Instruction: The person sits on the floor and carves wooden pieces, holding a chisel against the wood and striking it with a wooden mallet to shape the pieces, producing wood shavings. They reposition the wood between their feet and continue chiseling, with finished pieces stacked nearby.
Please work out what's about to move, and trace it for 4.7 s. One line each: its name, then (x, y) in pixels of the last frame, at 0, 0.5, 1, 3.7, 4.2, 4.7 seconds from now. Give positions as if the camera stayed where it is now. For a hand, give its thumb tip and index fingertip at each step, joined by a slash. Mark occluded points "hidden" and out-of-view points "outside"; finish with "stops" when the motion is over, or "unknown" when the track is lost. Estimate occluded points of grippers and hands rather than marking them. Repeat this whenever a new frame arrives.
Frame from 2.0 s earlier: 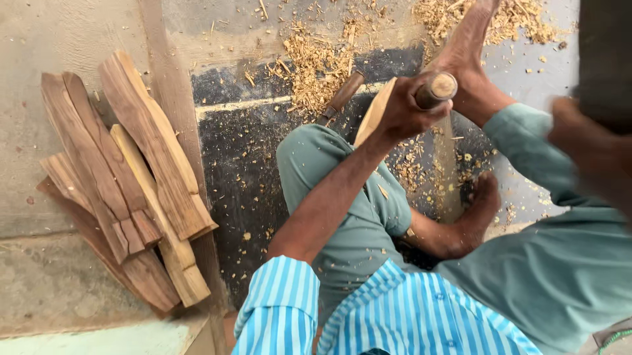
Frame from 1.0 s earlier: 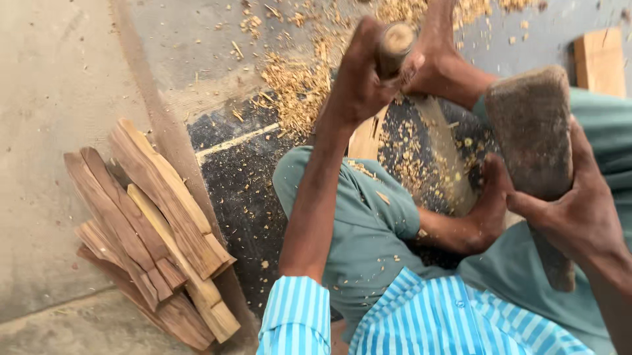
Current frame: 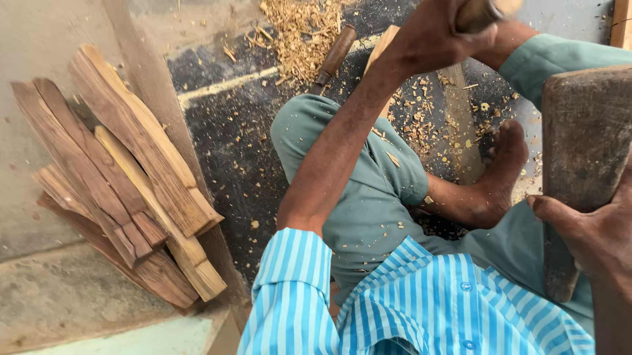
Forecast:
wooden mallet: (585, 163) (578, 166) (591, 166) (604, 96) (472, 41) (562, 71)
wide chisel with teal blade: (484, 12) (486, 26) (490, 30) (431, 55) (388, 52) (425, 50)
left hand: (493, 32)/(492, 6) (497, 47)/(502, 29) (495, 60)/(508, 30) (440, 74)/(437, 57) (422, 66)/(422, 44) (429, 69)/(418, 60)
right hand: (535, 201)/(584, 144) (534, 202)/(565, 168) (544, 202)/(564, 187) (532, 115)/(576, 61) (513, 110)/(542, 37) (553, 125)/(610, 69)

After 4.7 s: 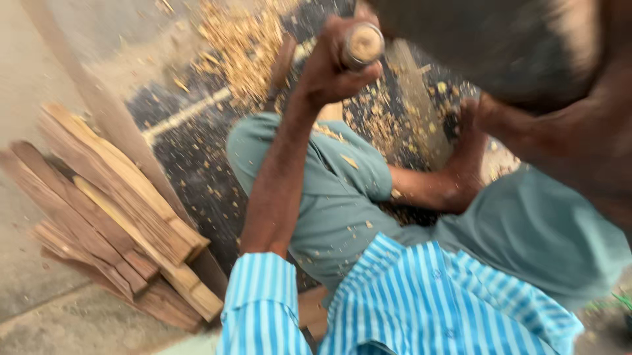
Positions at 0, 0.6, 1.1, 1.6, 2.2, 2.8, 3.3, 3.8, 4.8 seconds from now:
wooden mallet: (489, 49) (507, 68) (407, 49) (520, 17) (448, 140) (440, 138) (446, 135) (449, 132) (368, 11)
wide chisel with teal blade: (360, 46) (320, 43) (340, 44) (355, 44) outside (244, 53) stops
narrow chisel with wooden handle: (280, 69) (280, 69) (280, 69) (280, 69) hidden hidden (297, 7) (293, 0) (328, 54)
left hand: (371, 63)/(359, 56) (354, 62)/(338, 59) (381, 69)/(372, 43) (376, 65)/(373, 35) (328, 11)/outside (298, 50)/(277, 22) outside outside (352, 43)/(344, 31)
right hand: (491, 105)/(534, 41) (475, 139)/(505, 93) (463, 122)/(486, 42) (433, 74)/outside (435, 147)/(449, 95) (425, 150)/(435, 115) (431, 142)/(436, 112) (435, 141)/(439, 111) (403, 85)/outside

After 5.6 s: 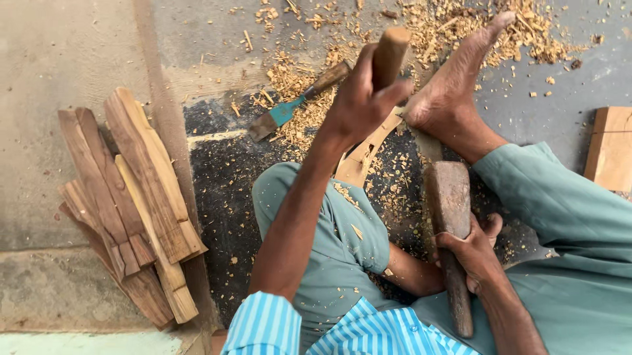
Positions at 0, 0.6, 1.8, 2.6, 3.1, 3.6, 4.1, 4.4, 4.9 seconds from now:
wooden mallet: (452, 232) (451, 225) (462, 227) (517, 159) (459, 204) (473, 217) (425, 154) (413, 163) (480, 225)
narrow chisel with wooden handle: (388, 64) (339, 97) (379, 113) (409, 120) (365, 169) (349, 126) (353, 129) (355, 131) (359, 134)
left hand: (404, 90)/(397, 65) (360, 89)/(351, 92) (404, 114)/(391, 103) (432, 128)/(426, 116) (402, 135)/(394, 132) (371, 125)/(364, 124) (417, 160)/(407, 149) (396, 168)/(392, 154) (385, 137)/(376, 140)
right hand: (438, 237)/(447, 213) (374, 169)/(376, 150) (453, 215)/(457, 207) (450, 191)/(486, 118) (438, 218)/(485, 148) (462, 245)/(516, 186) (444, 217)/(472, 125) (429, 215)/(467, 128) (463, 253)/(532, 185)

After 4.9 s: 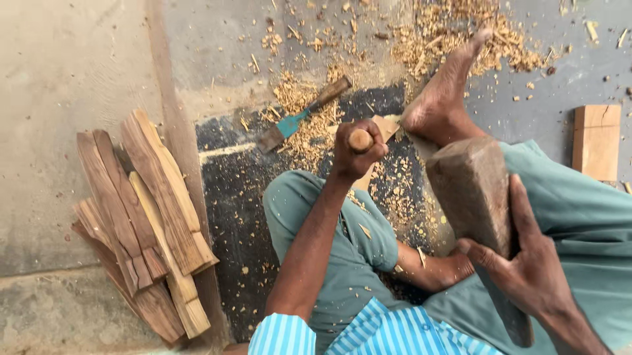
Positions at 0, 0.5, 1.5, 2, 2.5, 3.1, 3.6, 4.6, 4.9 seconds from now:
wooden mallet: (479, 217) (447, 171) (443, 169) (572, 110) (523, 84) (499, 155) (525, 171) (478, 204) (483, 212)
narrow chisel with wooden handle: (360, 142) hidden hidden (410, 104) (412, 89) (391, 104) (379, 113) (352, 104) (366, 128)
left hand: (384, 143)/(376, 147) (410, 160)/(405, 151) (405, 147)/(395, 145) (423, 113)/(415, 109) (422, 101)/(416, 95) (403, 123)/(399, 122) (405, 121)/(398, 119) (385, 124)/(375, 123) (392, 131)/(380, 131)
right hand: (467, 245)/(523, 177) (453, 219)/(486, 145) (446, 218)/(499, 127) (516, 153)/(541, 118) (490, 79)/(497, 67) (490, 154)/(506, 112) (519, 184)/(520, 166) (475, 198)/(486, 167) (476, 214)/(494, 176)

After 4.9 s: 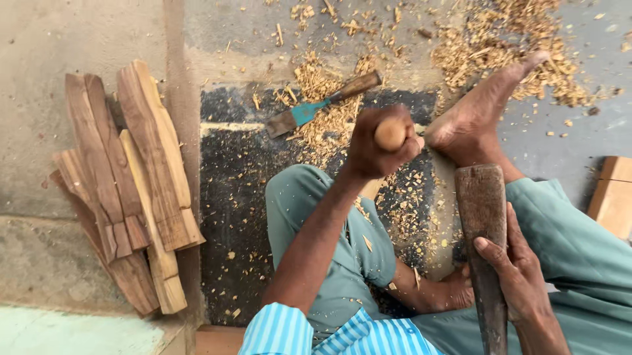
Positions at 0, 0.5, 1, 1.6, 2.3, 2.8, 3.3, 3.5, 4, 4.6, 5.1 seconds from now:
wooden mallet: (486, 242) (484, 248) (607, 216) (499, 238) (517, 234) (491, 204) (486, 195) (437, 183) (463, 181) (607, 173) (548, 129)
narrow chisel with wooden handle: (390, 135) (392, 134) (410, 127) (395, 145) (396, 136) (400, 137) (371, 159) (382, 162) (406, 168) (464, 97) (462, 95)
left hand: (418, 145)/(405, 141) (415, 146)/(405, 145) (426, 146)/(420, 137) (416, 160)/(409, 158) (417, 140)/(411, 139) (428, 147)/(414, 147) (397, 165)/(387, 166) (417, 166)/(407, 162) (429, 170)/(419, 165) (470, 115)/(460, 108) (469, 118)/(463, 117)
right hand: (480, 243)/(505, 207) (480, 250)/(500, 209) (514, 223)/(569, 142) (480, 263)/(548, 207) (496, 256)/(573, 202) (469, 247)/(543, 183) (468, 235)/(543, 167) (451, 240)/(495, 169) (466, 231)/(525, 160) (534, 137)/(567, 88) (531, 132)/(561, 77)

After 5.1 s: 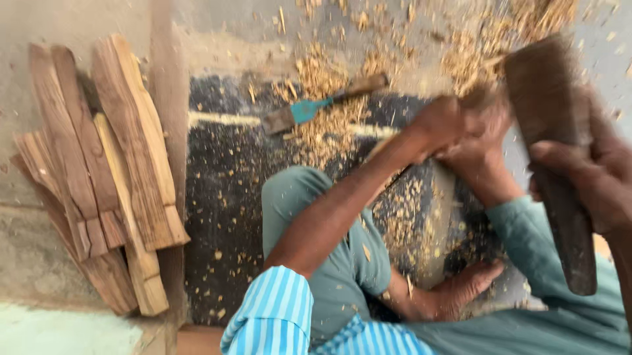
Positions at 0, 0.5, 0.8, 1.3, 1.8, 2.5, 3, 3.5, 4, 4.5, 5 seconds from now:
wooden mallet: (553, 148) (582, 148) (532, 138) (542, 181) (507, 185) (448, 272) (366, 315) (370, 273) (406, 285) (523, 272) (626, 254)
narrow chisel with wooden handle: (469, 104) (449, 104) (440, 108) (420, 105) (404, 160) (350, 171) (362, 219) (364, 193) (386, 196) (371, 140) (392, 160)
left hand: (474, 128)/(467, 126) (460, 119)/(453, 111) (453, 126)/(447, 116) (449, 129)/(439, 124) (416, 177)/(414, 163) (377, 177)/(363, 165) (379, 202)/(369, 195) (378, 203)/(367, 191) (390, 205)/(382, 201) (397, 137)/(389, 140) (415, 154)/(404, 156)
right hand: (537, 150)/(571, 97) (534, 179)/(540, 149) (526, 130)/(550, 102) (531, 191)/(569, 145) (481, 238)/(511, 194) (438, 288)/(481, 244) (387, 344)/(398, 296) (403, 308)/(381, 268) (419, 331)/(442, 282) (491, 310)/(574, 276) (524, 308)/(584, 264)

